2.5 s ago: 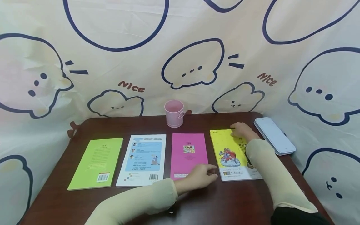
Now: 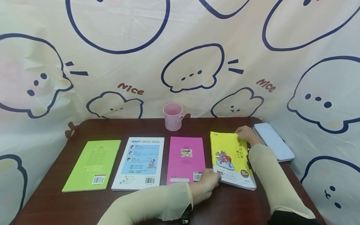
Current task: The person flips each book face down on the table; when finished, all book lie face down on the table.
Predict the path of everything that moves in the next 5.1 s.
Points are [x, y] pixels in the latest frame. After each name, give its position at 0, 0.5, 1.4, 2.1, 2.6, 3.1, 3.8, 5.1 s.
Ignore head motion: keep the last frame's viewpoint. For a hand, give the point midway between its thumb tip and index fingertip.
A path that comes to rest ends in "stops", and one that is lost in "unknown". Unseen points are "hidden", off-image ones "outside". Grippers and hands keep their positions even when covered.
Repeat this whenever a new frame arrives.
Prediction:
yellow book: [231, 159] [230, 159] [227, 154] [225, 148] [228, 144] [231, 145] [235, 153] [237, 161]
left hand: [217, 176] [216, 174] [212, 164] [224, 159] [232, 161] [238, 163] [240, 172] [224, 190]
right hand: [234, 136] [230, 138] [232, 135] [223, 132] unknown

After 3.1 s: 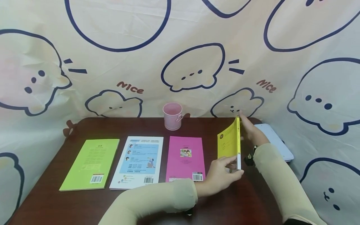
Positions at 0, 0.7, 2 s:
yellow book: [231, 146] [234, 153] [236, 161]
left hand: [238, 164] [240, 173] [223, 190]

